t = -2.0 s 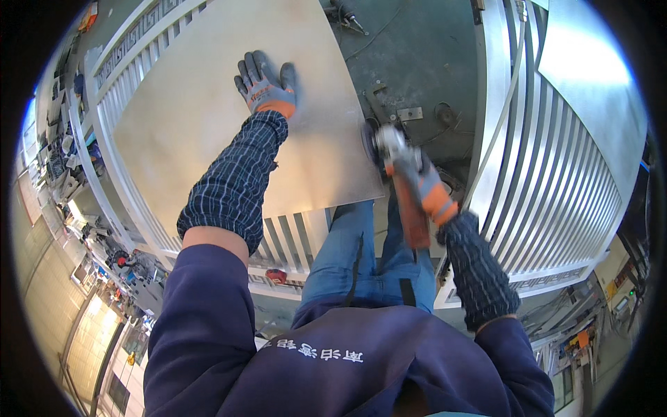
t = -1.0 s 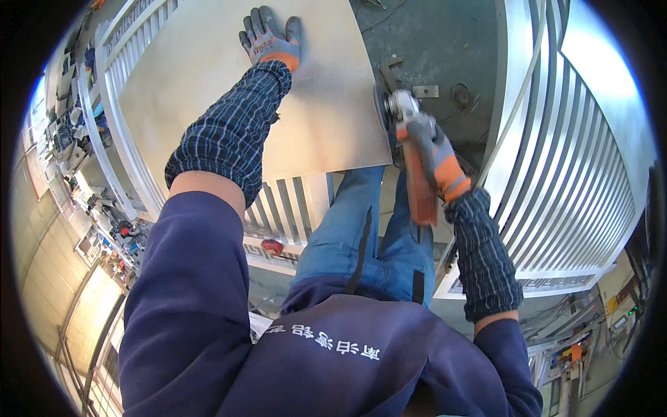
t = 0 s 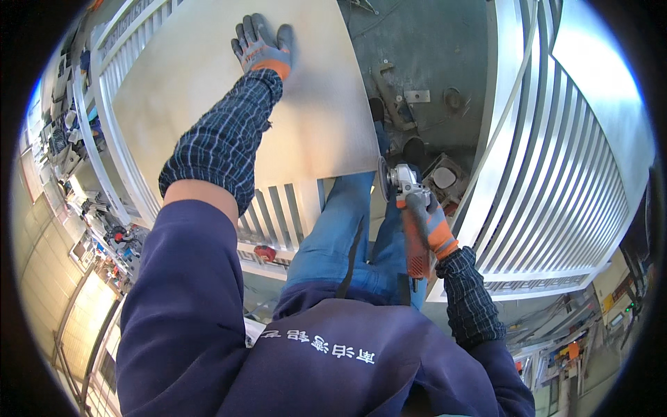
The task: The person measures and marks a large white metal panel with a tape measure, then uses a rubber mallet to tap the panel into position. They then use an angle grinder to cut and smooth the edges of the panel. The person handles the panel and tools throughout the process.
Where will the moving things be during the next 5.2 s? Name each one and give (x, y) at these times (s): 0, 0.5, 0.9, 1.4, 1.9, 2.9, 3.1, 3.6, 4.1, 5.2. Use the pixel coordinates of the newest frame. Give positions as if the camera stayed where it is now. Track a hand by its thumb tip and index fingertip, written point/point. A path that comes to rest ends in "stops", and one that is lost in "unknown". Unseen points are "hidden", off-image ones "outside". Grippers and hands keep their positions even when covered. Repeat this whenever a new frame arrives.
orange angle grinder: (412, 217) (405, 157) (415, 211) (388, 31) outside (418, 224) (414, 206) (387, 11) (385, 18) (407, 122)
large white metal panel: (245, 73) (243, 75) (240, 74) (220, 70) (220, 70) (243, 68) (237, 71) (222, 68) hidden (223, 69)
left hand: (284, 30)/(254, 14) (289, 30)/(257, 14) (285, 32)/(254, 17) (294, 38)/(260, 22) (294, 36)/(261, 20) (285, 32)/(254, 17) (288, 33)/(256, 19) (295, 38)/(262, 20) unknown
right hand: (410, 196)/(408, 194) (402, 133)/(398, 130) (412, 191)/(414, 185) outside/(378, 13) outside (413, 205)/(416, 200) (409, 184)/(410, 181) outside outside/(371, 2) (402, 91)/(397, 98)

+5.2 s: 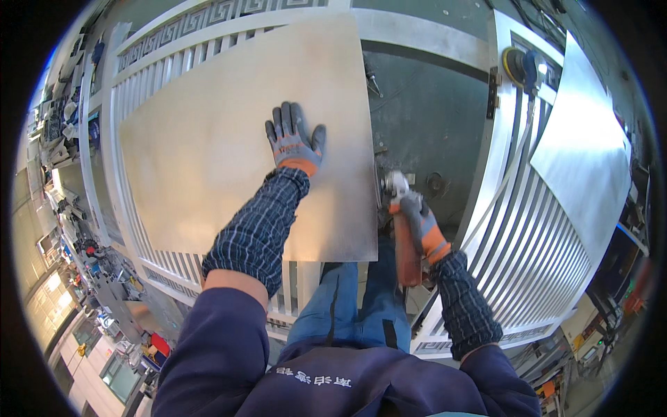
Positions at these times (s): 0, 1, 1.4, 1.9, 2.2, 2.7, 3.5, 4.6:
orange angle grinder: (403, 225) (399, 248) (402, 298) (406, 169) (396, 75) (401, 186) (398, 275) (435, 87)
left hand: (318, 129)/(291, 104) (315, 123)/(289, 99) (313, 121)/(287, 98) (319, 130)/(292, 105) (320, 131)/(293, 106) (317, 127)/(289, 102) (313, 123)/(288, 99) (336, 146)/(315, 114)
right hand: (404, 200)/(398, 203) (400, 220)/(396, 220) (401, 282)/(399, 279) (405, 138)/(398, 148) (394, 40)/(386, 58) (400, 159)/(396, 163) (390, 291)/(410, 270) (443, 51)/(425, 70)

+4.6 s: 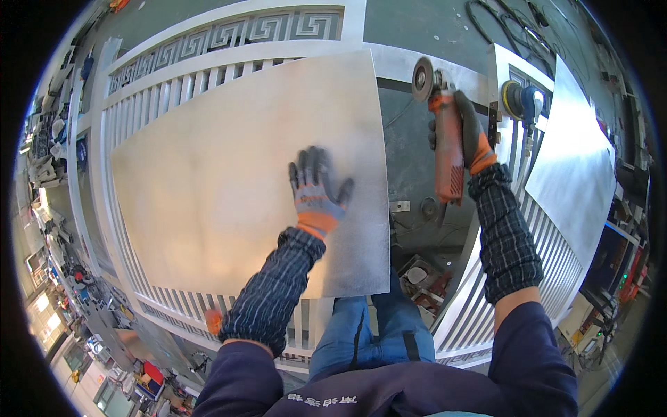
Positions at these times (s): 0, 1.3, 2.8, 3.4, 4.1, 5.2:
orange angle grinder: (446, 130) (456, 150) (461, 229) (470, 297) (470, 332) (491, 348)
large white metal panel: (252, 182) (222, 181) (239, 186) (249, 180) (252, 178) (243, 161)
left hand: (350, 187)/(328, 155) (320, 343)/(340, 323) (336, 324)/(359, 310) (355, 297)/(373, 288) (368, 267)/(385, 269) (443, 344)/(436, 328)
right hand: (456, 96)/(435, 111) (441, 102)/(403, 116) (439, 157)/(402, 175) (448, 222)/(409, 241) (452, 274)/(420, 292) (490, 284)/(460, 266)

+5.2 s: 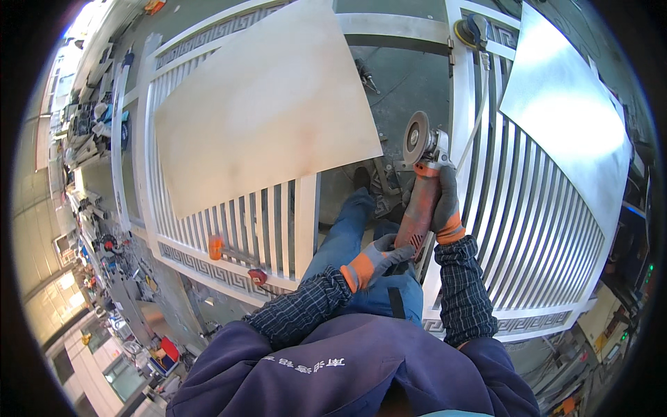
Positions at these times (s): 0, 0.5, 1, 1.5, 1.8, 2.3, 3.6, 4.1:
orange angle grinder: (424, 188) (315, 186) (245, 150) (240, 152) (235, 158) stops
left hand: (411, 251)/(410, 244) (369, 231)/(361, 211) (286, 168)/(275, 171) (285, 166)/(264, 170) (342, 187)/(347, 180) (281, 142)/(292, 156) (307, 212)/(308, 210) (304, 210)/(306, 209)
right hand: (448, 168)/(422, 162) (372, 184)/(365, 174) (403, 282)/(406, 277) (410, 277)/(411, 273) (338, 196)/(335, 187) (336, 255)/(331, 234) (414, 285)/(417, 277) (424, 279)/(425, 269)

